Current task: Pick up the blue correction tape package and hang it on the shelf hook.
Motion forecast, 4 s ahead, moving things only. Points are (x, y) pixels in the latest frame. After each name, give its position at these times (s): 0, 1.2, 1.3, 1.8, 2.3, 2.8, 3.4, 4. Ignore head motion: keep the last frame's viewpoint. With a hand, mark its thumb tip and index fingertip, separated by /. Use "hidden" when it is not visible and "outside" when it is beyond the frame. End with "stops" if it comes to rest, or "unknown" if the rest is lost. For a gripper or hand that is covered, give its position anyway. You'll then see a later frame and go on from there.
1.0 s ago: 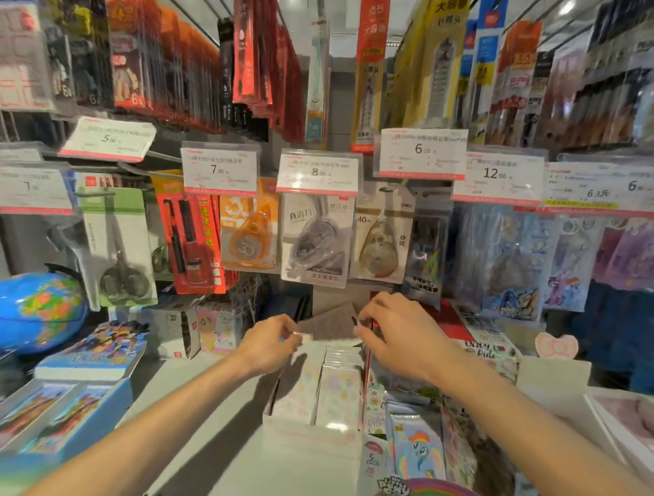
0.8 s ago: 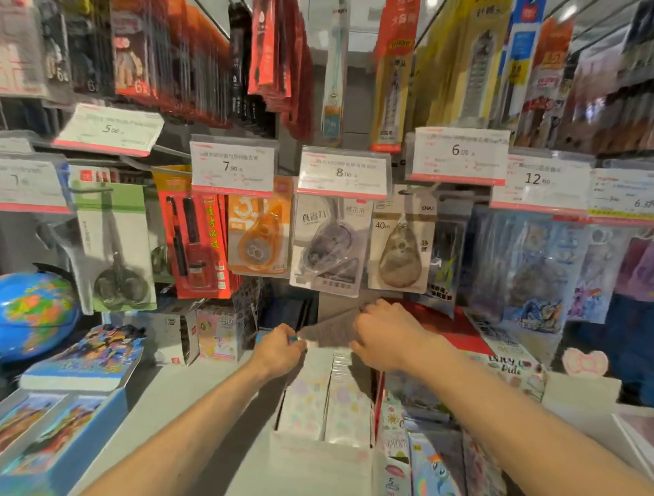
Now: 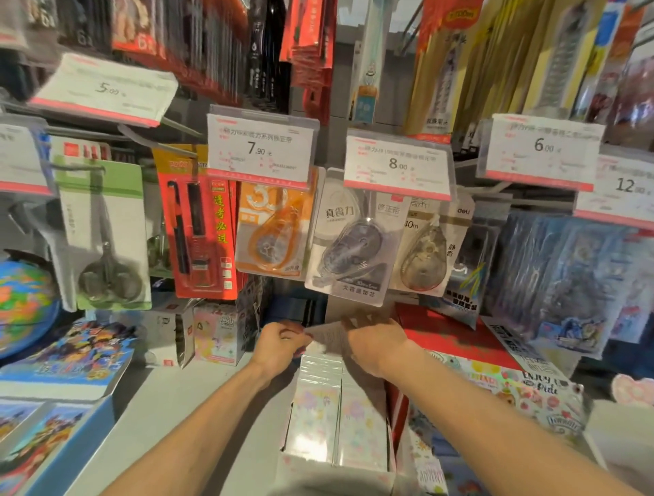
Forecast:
blue correction tape package: (329, 335) (268, 393) (266, 397) (362, 366) (542, 306) (573, 292) (518, 265) (484, 260)
left hand: (308, 340)/(303, 349) (261, 377)/(271, 374) (254, 388)/(259, 370) (337, 364)/(325, 337) (466, 269)/(458, 236) (515, 153)/(493, 136) (497, 195)/(486, 163) (447, 266)/(448, 202)
right hand: (357, 346)/(347, 319) (305, 384)/(289, 358) (320, 385)/(293, 362) (371, 388)/(381, 342) (564, 329)/(568, 273) (599, 312)/(611, 237) (529, 274)/(530, 223) (496, 277)/(530, 224)

